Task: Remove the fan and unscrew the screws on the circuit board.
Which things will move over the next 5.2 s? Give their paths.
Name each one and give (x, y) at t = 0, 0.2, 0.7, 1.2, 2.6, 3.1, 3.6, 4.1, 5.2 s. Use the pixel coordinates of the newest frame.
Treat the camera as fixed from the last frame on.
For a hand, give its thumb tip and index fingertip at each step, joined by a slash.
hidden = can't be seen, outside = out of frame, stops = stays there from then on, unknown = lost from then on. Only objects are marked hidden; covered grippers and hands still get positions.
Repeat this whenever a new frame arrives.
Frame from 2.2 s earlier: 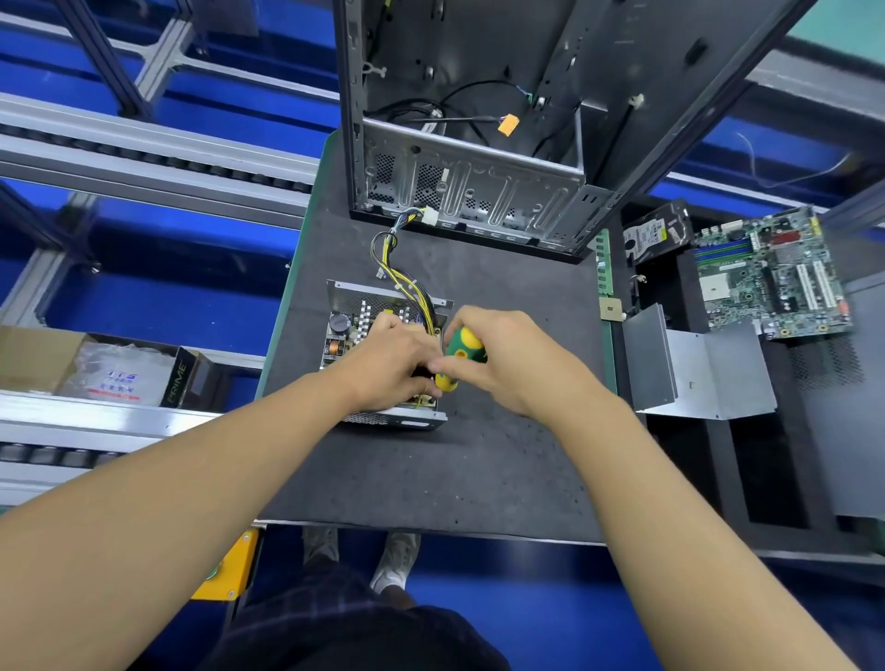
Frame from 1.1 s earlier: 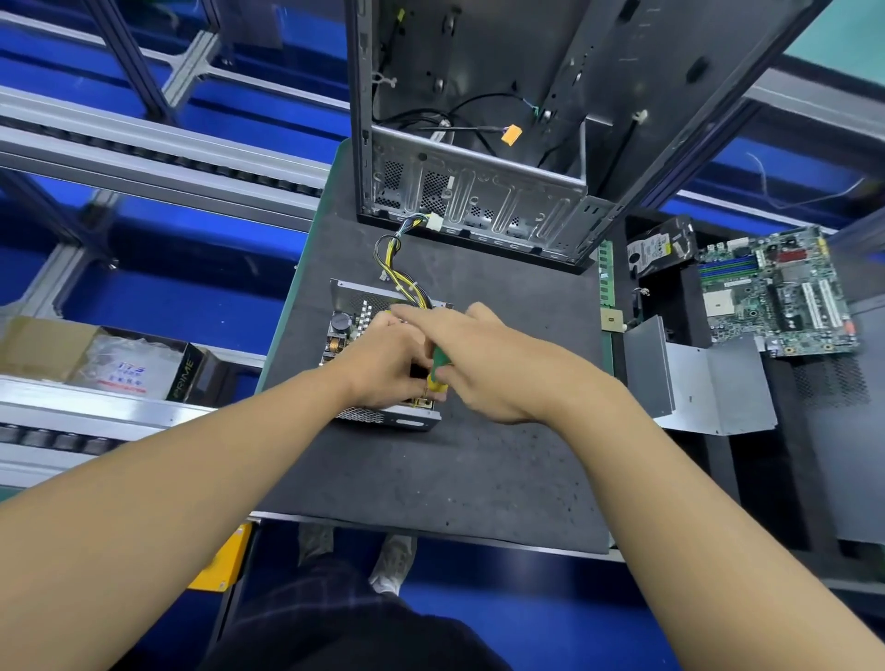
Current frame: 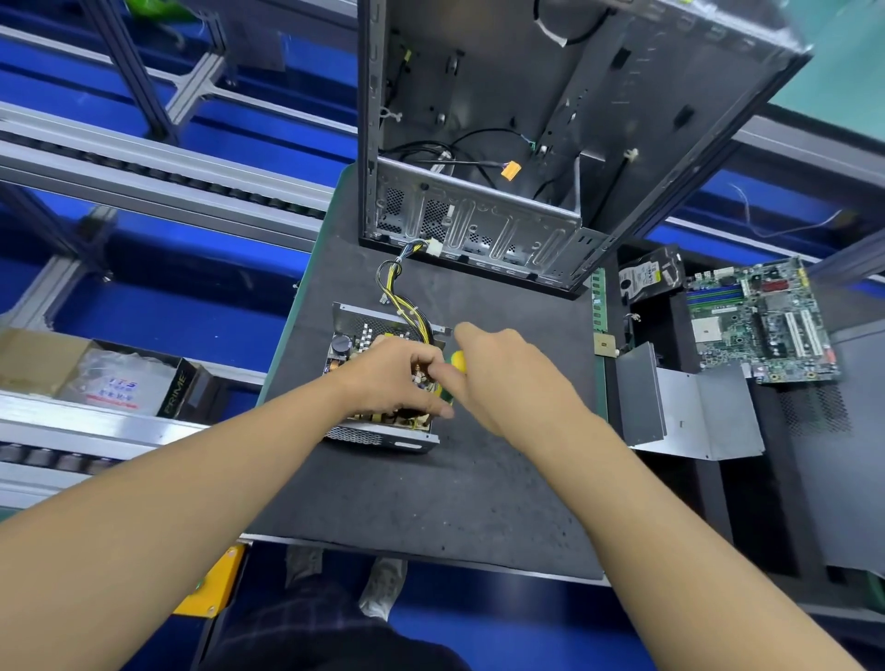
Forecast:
green and yellow screwdriver: (451, 374) (448, 384) (447, 379) (447, 380) (442, 396) (449, 394) (505, 389) (481, 456) (489, 449)
open power supply with circuit board and cables: (386, 376) (382, 376) (385, 376) (385, 375) (381, 377) (381, 378) (385, 377) (388, 378) (415, 379)
left hand: (459, 414)/(445, 391) (445, 404)/(455, 391) (446, 410)/(448, 391) (449, 416)/(440, 382) (410, 388)/(433, 398) (415, 386)/(444, 394) (420, 379)/(398, 379) (416, 375)/(374, 334) (433, 377)/(408, 348)
right hand: (434, 363)/(469, 359) (461, 384)/(438, 364) (444, 358)/(458, 356) (445, 348)/(478, 354) (438, 360)/(423, 338) (452, 370)/(444, 361) (508, 363)/(494, 348) (449, 381)/(457, 379) (473, 358)/(472, 376)

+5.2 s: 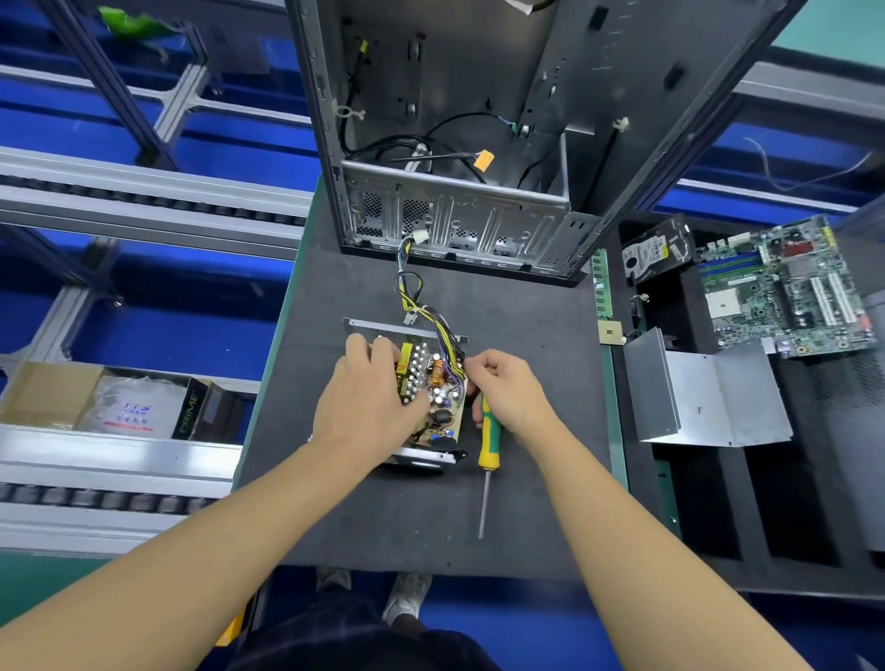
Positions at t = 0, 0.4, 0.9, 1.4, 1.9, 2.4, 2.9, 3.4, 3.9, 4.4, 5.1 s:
green and yellow screwdriver: (489, 458) (520, 450) (525, 449) (529, 449) (634, 489) (641, 511) (648, 534) (610, 544) (617, 539) (607, 541) (719, 564)
open power supply with circuit board and cables: (404, 393) (414, 397) (415, 397) (412, 397) (422, 396) (475, 406) (505, 414) (505, 410) stops
left hand: (422, 389)/(394, 361) (434, 395)/(403, 367) (434, 393)/(406, 368) (434, 394)/(406, 367) (445, 396)/(417, 368) (498, 407)/(475, 375) (528, 416)/(505, 384) (530, 412)/(502, 379) (533, 404)/(501, 373) stops
right hand: (466, 363)/(467, 382) (479, 369)/(478, 384) (477, 371)/(471, 368) (474, 386)/(476, 384) (570, 429)/(568, 426) (685, 479)/(677, 480) (572, 456)/(569, 453) (539, 456)/(554, 478) (573, 473)/(554, 457) (576, 476)/(552, 460) (685, 481)/(669, 483)

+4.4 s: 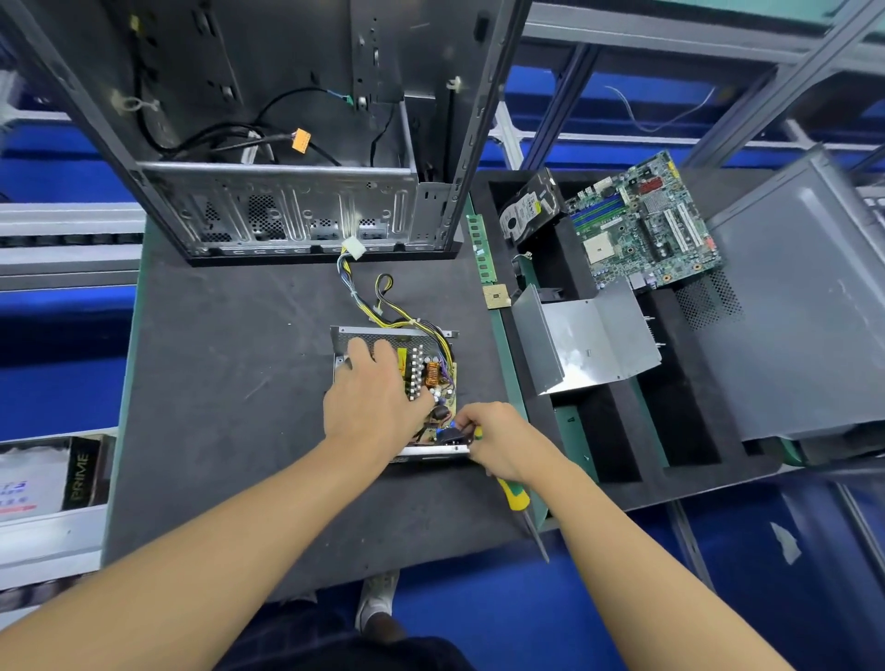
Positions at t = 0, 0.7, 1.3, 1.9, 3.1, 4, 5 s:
green and yellow screwdriver: (517, 498) (618, 491) (555, 489) (543, 499) (476, 484) (492, 476) (450, 411)
open power supply with circuit board and cables: (396, 393) (399, 392) (392, 385) (381, 395) (369, 412) (378, 413) (370, 411)
left hand: (426, 388)/(387, 363) (426, 389)/(390, 365) (412, 373)/(376, 354) (392, 376)/(352, 354) (320, 399)/(318, 387) (313, 414)/(321, 391) (367, 438)/(362, 327)
right hand: (480, 444)/(456, 434) (580, 422)/(567, 428) (437, 413)/(446, 427) (420, 465)/(436, 467) (435, 392)/(442, 419) (439, 381)/(446, 409) (447, 353)/(446, 338)

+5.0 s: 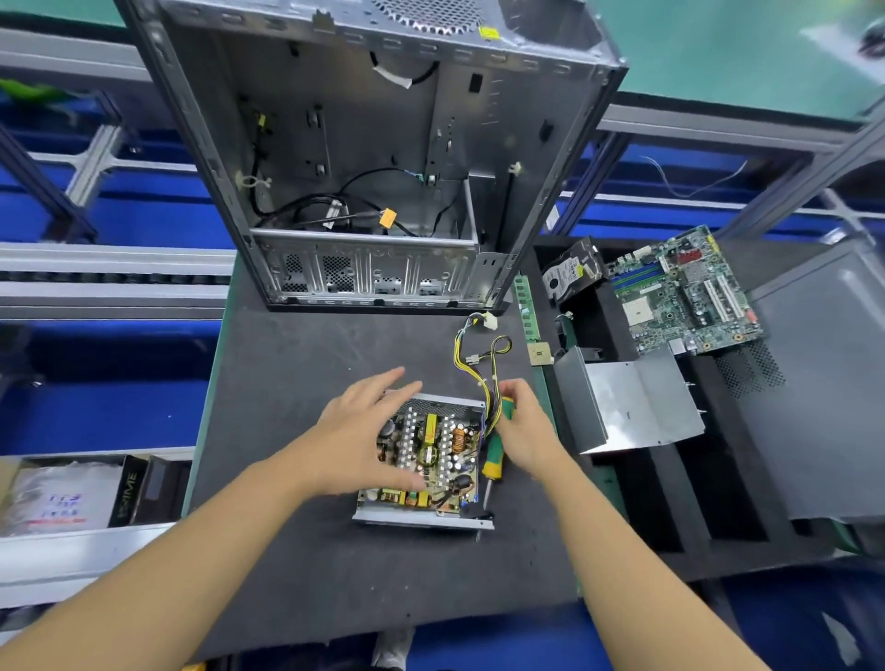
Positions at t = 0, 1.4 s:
green and yellow screwdriver: (494, 463) (516, 440)
left hand: (425, 486)/(422, 379) (409, 522)/(421, 400)
right hand: (493, 407)/(493, 392) (535, 447)/(502, 426)

